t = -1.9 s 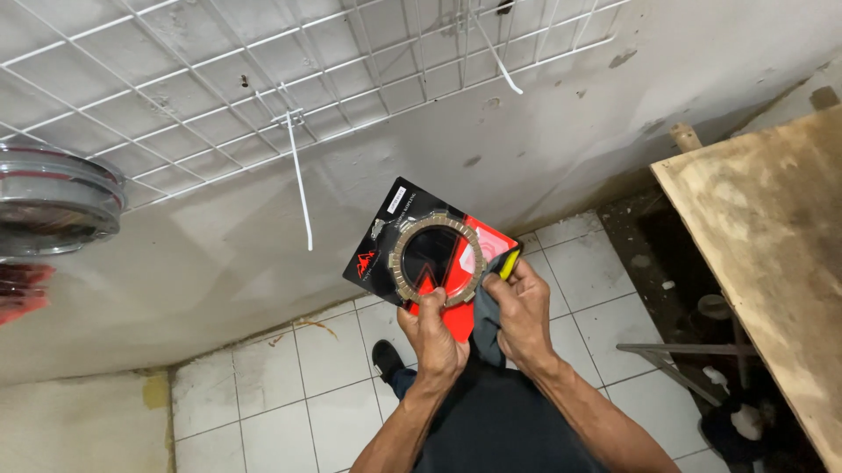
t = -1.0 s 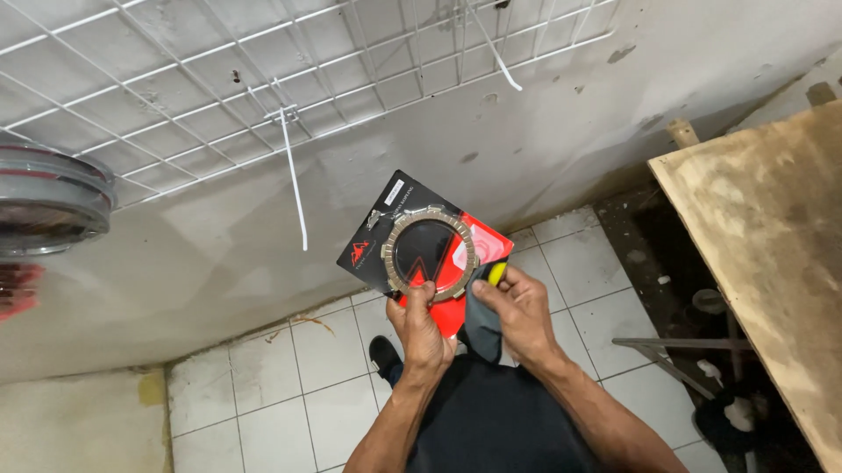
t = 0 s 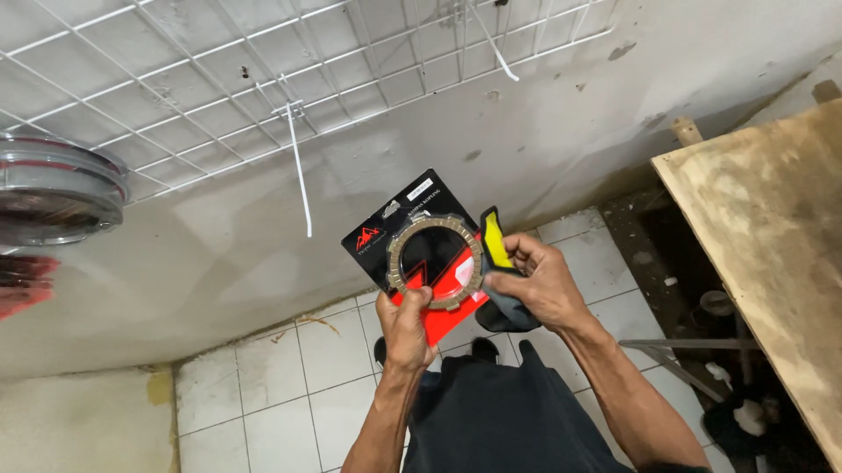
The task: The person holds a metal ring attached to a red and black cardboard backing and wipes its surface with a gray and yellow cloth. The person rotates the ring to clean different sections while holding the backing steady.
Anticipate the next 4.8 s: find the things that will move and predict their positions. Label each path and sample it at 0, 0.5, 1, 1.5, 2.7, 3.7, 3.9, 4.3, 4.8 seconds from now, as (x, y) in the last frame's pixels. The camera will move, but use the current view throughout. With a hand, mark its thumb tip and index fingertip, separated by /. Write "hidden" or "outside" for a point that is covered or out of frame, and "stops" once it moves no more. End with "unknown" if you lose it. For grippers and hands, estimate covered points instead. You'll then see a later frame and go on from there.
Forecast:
packaged metal ring on red and black card: (430, 258) (439, 257) (428, 253) (425, 258) (466, 295) (445, 260) (446, 260) (430, 259) (424, 263)
gray and yellow cloth: (501, 273) (515, 278) (487, 310) (498, 288) (514, 252) (511, 240) (511, 237) (504, 242) (505, 258)
left hand: (428, 293)/(421, 282) (430, 293)/(423, 281) (431, 285)/(421, 273) (429, 292)/(416, 277) (448, 327)/(450, 316) (450, 299)/(456, 296) (452, 298)/(460, 289) (438, 288)/(424, 268) (437, 292)/(419, 281)
right hand: (484, 276)/(493, 268) (495, 258)/(501, 257) (472, 278)/(476, 284) (491, 253)/(494, 259) (488, 229)/(496, 241) (485, 258)/(485, 250) (487, 270)/(486, 265) (485, 270)/(485, 269) (485, 295)/(485, 314)

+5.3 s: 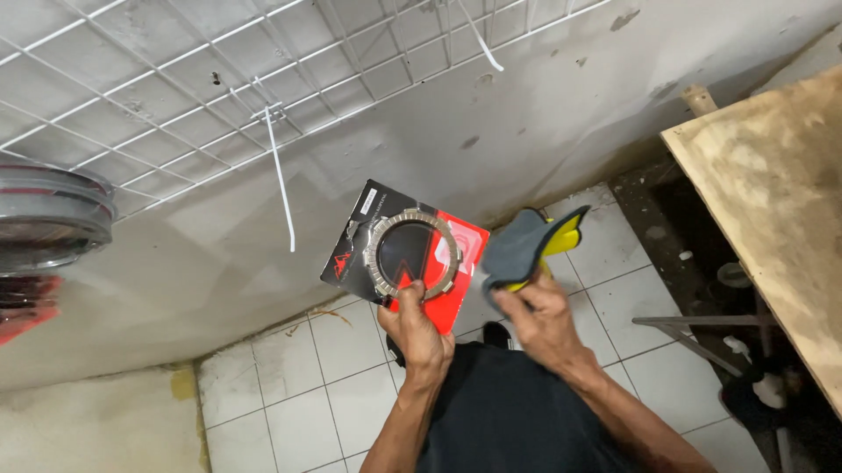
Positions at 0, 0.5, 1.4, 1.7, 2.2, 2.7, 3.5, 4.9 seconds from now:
packaged metal ring on red and black card: (408, 256) (411, 253) (439, 251) (445, 257) (453, 261) (428, 247) (425, 257) (443, 258)
gray and yellow cloth: (528, 247) (487, 279) (485, 262) (484, 261) (503, 239) (513, 240) (491, 236) (493, 256)
left hand: (418, 283)/(401, 269) (426, 287)/(410, 277) (444, 288)/(445, 286) (445, 287)/(443, 286) (460, 284)/(460, 292) (424, 259)/(428, 256) (420, 275)/(417, 267) (439, 280)/(440, 273)
right hand: (491, 292)/(492, 309) (469, 299)/(483, 328) (493, 275)/(490, 289) (491, 286)/(487, 297) (501, 269)/(498, 274) (480, 294)/(482, 312) (478, 280)/(479, 267) (481, 293)/(477, 296)

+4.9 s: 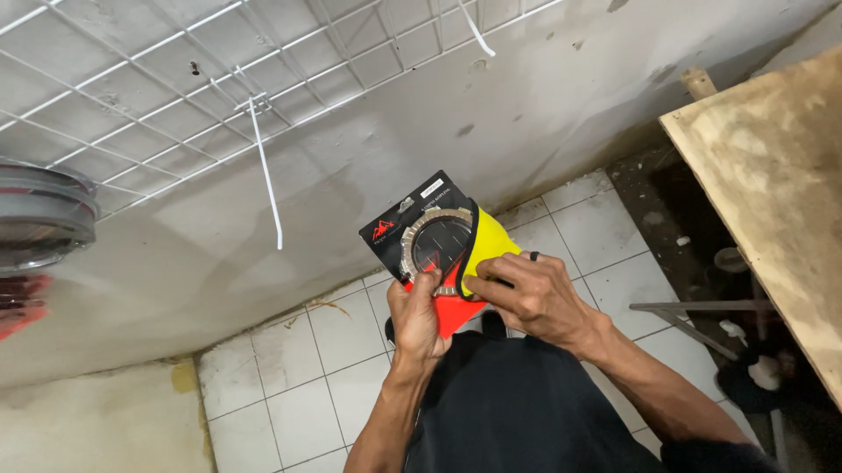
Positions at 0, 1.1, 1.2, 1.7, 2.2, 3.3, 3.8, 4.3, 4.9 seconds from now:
packaged metal ring on red and black card: (438, 250) (427, 251) (421, 253) (428, 260) (456, 278) (423, 266) (431, 255) (456, 275) (439, 274)
gray and yellow cloth: (488, 247) (493, 246) (489, 253) (500, 266) (527, 278) (510, 313) (493, 317) (534, 292) (515, 315)
left hand: (435, 272)/(436, 265) (424, 269)/(424, 261) (419, 270)/(418, 264) (423, 288)/(421, 279) (443, 307)/(444, 300) (412, 292)/(414, 291) (443, 279)/(433, 264) (353, 299)/(409, 271) (429, 293)/(413, 295)
right hand: (476, 285)/(473, 288) (480, 290)/(470, 291) (467, 306)/(458, 305) (495, 268)/(495, 263) (502, 235)/(503, 233) (497, 267)/(503, 274) (493, 272)/(491, 276) (515, 255)/(521, 257) (495, 284)/(496, 283)

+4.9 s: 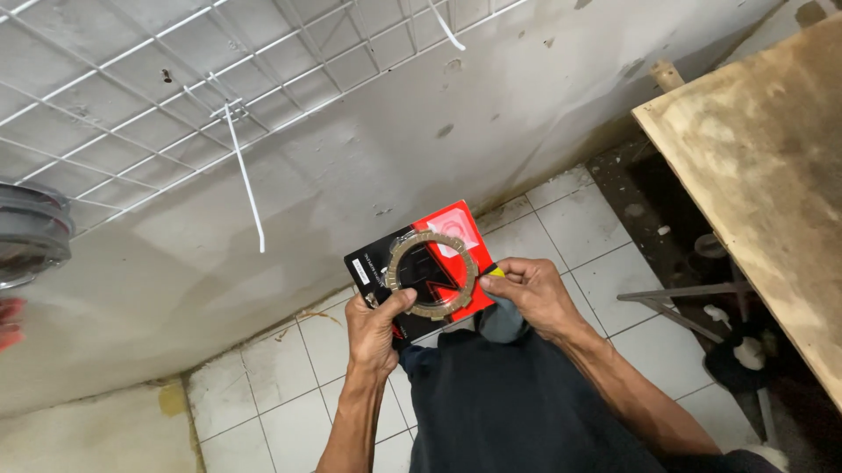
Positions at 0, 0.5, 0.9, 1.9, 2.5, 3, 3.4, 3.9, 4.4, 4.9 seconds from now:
packaged metal ring on red and black card: (425, 273) (436, 280) (409, 268) (414, 256) (420, 260) (417, 262) (413, 257) (406, 256) (408, 256) (424, 262)
gray and yellow cloth: (501, 310) (510, 284) (513, 291) (475, 259) (481, 260) (479, 246) (473, 259) (470, 256) (473, 268) (477, 255)
left hand: (416, 292)/(399, 295) (428, 300)/(409, 306) (406, 287)/(390, 303) (413, 292)/(408, 290) (421, 298)/(416, 304) (418, 298)/(408, 288) (414, 293)/(406, 283) (408, 293)/(395, 280) (411, 293)/(396, 278) (429, 300)/(427, 293)
right hand: (480, 281)/(482, 280) (487, 256)/(490, 260) (518, 259)/(508, 255) (462, 267)/(470, 243) (468, 241)/(471, 214) (465, 247)/(478, 218) (463, 256)/(470, 229) (459, 252)/(465, 216) (463, 263)/(471, 232) (453, 258)/(468, 244)

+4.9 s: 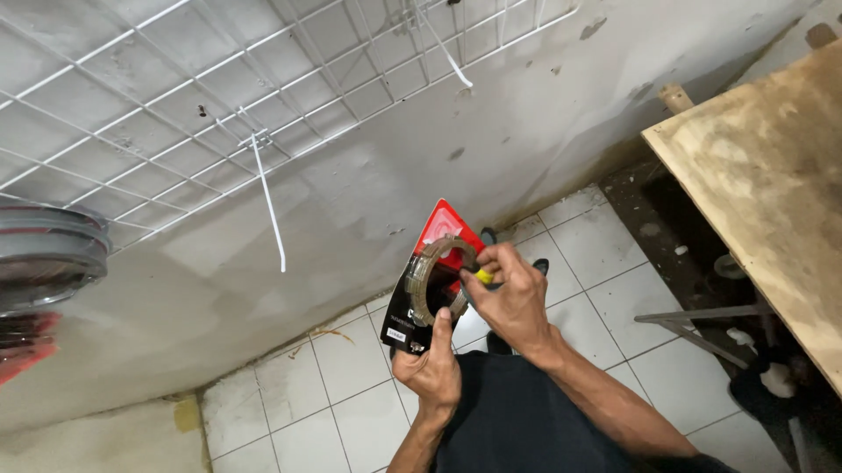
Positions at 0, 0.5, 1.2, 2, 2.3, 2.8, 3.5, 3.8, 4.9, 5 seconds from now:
packaged metal ring on red and black card: (435, 279) (451, 278) (417, 264) (427, 275) (441, 283) (447, 294) (422, 273) (417, 271) (403, 263) (400, 263)
gray and yellow cloth: (488, 272) (489, 262) (497, 273) (509, 283) (510, 264) (506, 265) (500, 272) (503, 239) (470, 242) (474, 242)
left hand: (441, 316)/(439, 309) (454, 314)/(455, 312) (410, 296)/(401, 285) (416, 304)/(409, 302) (422, 312)/(414, 312) (426, 319)/(422, 315) (410, 302)/(400, 290) (415, 302)/(406, 292) (402, 298)/(389, 285) (399, 296)/(386, 282)
right hand: (465, 275)/(479, 261) (470, 254)/(475, 250) (497, 265)/(500, 247) (491, 267)/(490, 249) (485, 249)/(483, 232) (477, 242)/(475, 239) (513, 242)/(512, 236) (484, 259)/(486, 236) (458, 268)/(461, 237) (477, 263)/(483, 235)

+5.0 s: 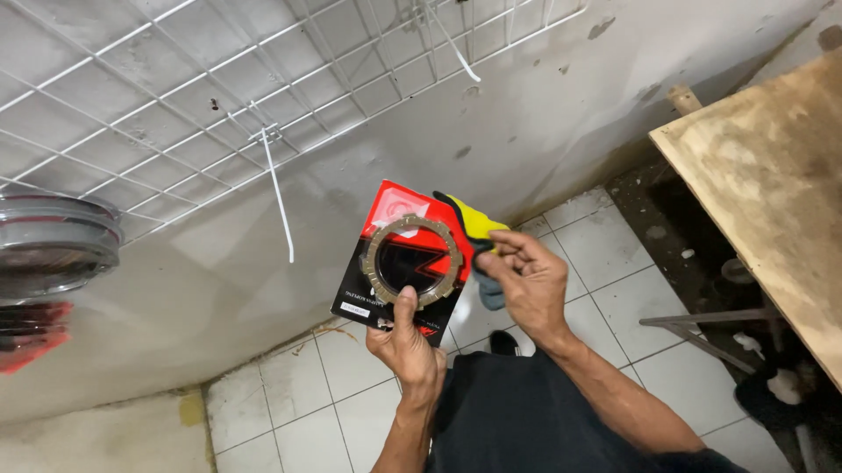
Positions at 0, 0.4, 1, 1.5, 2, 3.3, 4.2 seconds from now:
packaged metal ring on red and black card: (407, 261) (417, 261) (429, 261) (427, 269) (435, 275) (431, 271) (456, 296)
gray and yellow cloth: (480, 242) (484, 262) (491, 269) (504, 267) (509, 263) (505, 246) (533, 301)
left hand: (406, 294)/(393, 280) (414, 291)/(407, 275) (421, 293)/(413, 278) (419, 299)/(411, 287) (424, 301)/(418, 295) (420, 299)/(414, 298) (437, 320)/(428, 331)
right hand: (483, 263)/(490, 235) (470, 271)/(470, 248) (487, 254)/(484, 237) (496, 241)/(496, 233) (488, 273)/(490, 256) (511, 271)/(494, 268) (513, 275)/(524, 290)

